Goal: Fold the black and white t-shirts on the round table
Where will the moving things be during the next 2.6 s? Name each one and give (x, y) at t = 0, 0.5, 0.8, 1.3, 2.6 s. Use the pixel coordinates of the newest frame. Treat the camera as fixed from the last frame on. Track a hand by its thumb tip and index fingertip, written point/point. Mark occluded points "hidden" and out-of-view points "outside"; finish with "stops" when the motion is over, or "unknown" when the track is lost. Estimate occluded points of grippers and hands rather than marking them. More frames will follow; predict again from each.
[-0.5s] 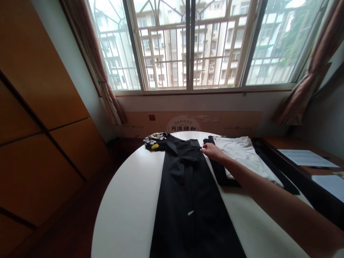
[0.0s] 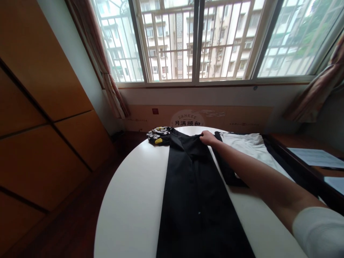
right hand: (201, 140)/(200, 139) (195, 141)/(199, 140) (199, 143)/(201, 142) (203, 142)/(203, 140) (190, 141)/(192, 136)

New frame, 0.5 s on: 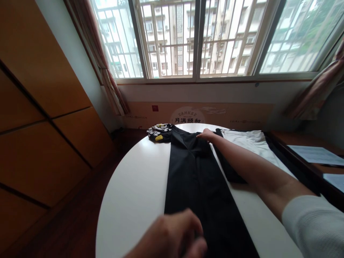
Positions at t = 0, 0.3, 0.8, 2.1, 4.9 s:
right hand: (195, 138)/(200, 137) (200, 141)/(202, 139) (204, 139)/(204, 138) (191, 139)/(193, 134) unknown

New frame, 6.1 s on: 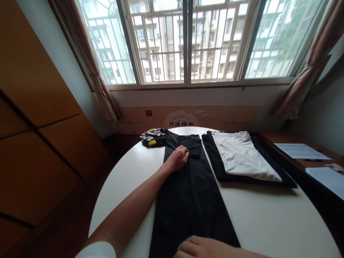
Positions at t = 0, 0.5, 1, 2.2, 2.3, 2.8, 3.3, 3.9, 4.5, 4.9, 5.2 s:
black t-shirt with swoosh logo: (188, 188) (194, 178) (184, 161) (188, 190) (187, 189) (186, 188) (185, 190) (186, 184) (186, 173) stops
left hand: (188, 153)/(190, 155) (194, 157)/(185, 163) (167, 141)/(164, 145) (166, 158)/(165, 161) (165, 154)/(163, 155) (164, 159)/(164, 161) (162, 164)/(161, 160) (165, 157)/(162, 158) (160, 157)/(158, 157) (158, 156)/(154, 155) (157, 158)/(152, 154)

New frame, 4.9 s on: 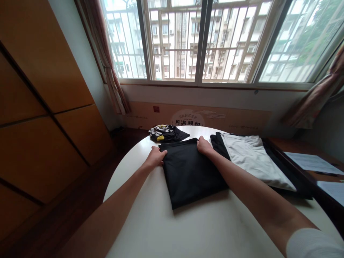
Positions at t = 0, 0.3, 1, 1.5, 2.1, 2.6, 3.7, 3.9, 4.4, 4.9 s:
black t-shirt with swoosh logo: (190, 170) (190, 170) (188, 170) (184, 174) (183, 171) (187, 178) (186, 187) (188, 182) (190, 181) (203, 179)
left hand: (166, 151)/(161, 149) (165, 153)/(160, 148) (164, 152)/(161, 148) (169, 152)/(168, 145) (175, 154)/(171, 147) (171, 154)/(168, 147) (172, 154)/(167, 146) (172, 153)/(162, 144) (169, 151)/(167, 156) (185, 151)/(183, 150)
right hand: (197, 142)/(198, 141) (196, 141)/(197, 141) (198, 144)/(199, 145) (186, 156)/(188, 144) (189, 181)/(189, 161) (197, 243)/(187, 201) (179, 175)/(179, 158) (194, 159)/(196, 150) (195, 147)/(201, 148) (210, 142)/(210, 142)

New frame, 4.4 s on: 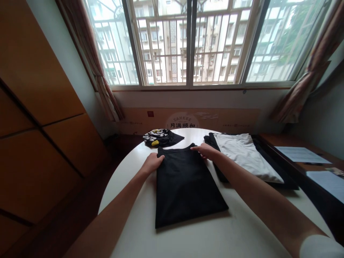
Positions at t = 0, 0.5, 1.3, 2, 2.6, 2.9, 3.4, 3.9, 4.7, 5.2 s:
black t-shirt with swoosh logo: (186, 183) (206, 177) (245, 150) (237, 154) (237, 156) (238, 158) (253, 156) stops
black t-shirt with yellow and white print: (162, 138) (162, 138) (162, 138) (162, 138) (162, 138) (162, 138) (162, 138) (162, 138) (177, 163) (177, 166)
left hand: (164, 156)/(162, 160) (178, 155)/(177, 154) (226, 148)/(223, 148) (229, 170)/(228, 180) (225, 174)/(224, 180) (220, 173)/(219, 178) (166, 146)/(164, 141) (163, 146)/(164, 145) (178, 173)/(174, 180) (167, 157)/(166, 160)
right hand: (189, 149)/(195, 150) (203, 144)/(202, 144) (244, 131)/(242, 131) (232, 136)/(239, 130) (236, 139)/(236, 137) (219, 148)/(221, 141) (199, 168)/(199, 159) (199, 168)/(199, 160) (197, 170)/(193, 162) (198, 170)/(198, 172)

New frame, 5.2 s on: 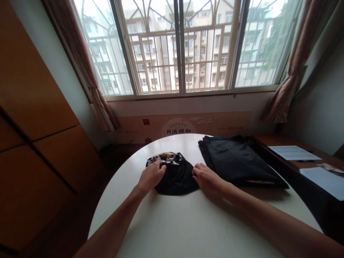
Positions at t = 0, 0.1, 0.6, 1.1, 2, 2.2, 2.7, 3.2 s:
black t-shirt with yellow and white print: (173, 173) (173, 177) (177, 202) (175, 206) (191, 199) (200, 197) (204, 197) (206, 191)
left hand: (162, 165)/(162, 168) (155, 160)/(156, 165) (155, 163)/(155, 167) (162, 171)/(165, 160) (172, 178)/(175, 164) (170, 171)/(171, 173) (157, 158)/(155, 163) (147, 156)/(147, 162)
right hand: (194, 176)/(194, 178) (195, 177)/(195, 179) (214, 223)/(221, 228) (187, 189)/(188, 189) (202, 156)/(202, 160) (206, 155)/(205, 159) (203, 166)/(199, 159) (211, 150)/(211, 153)

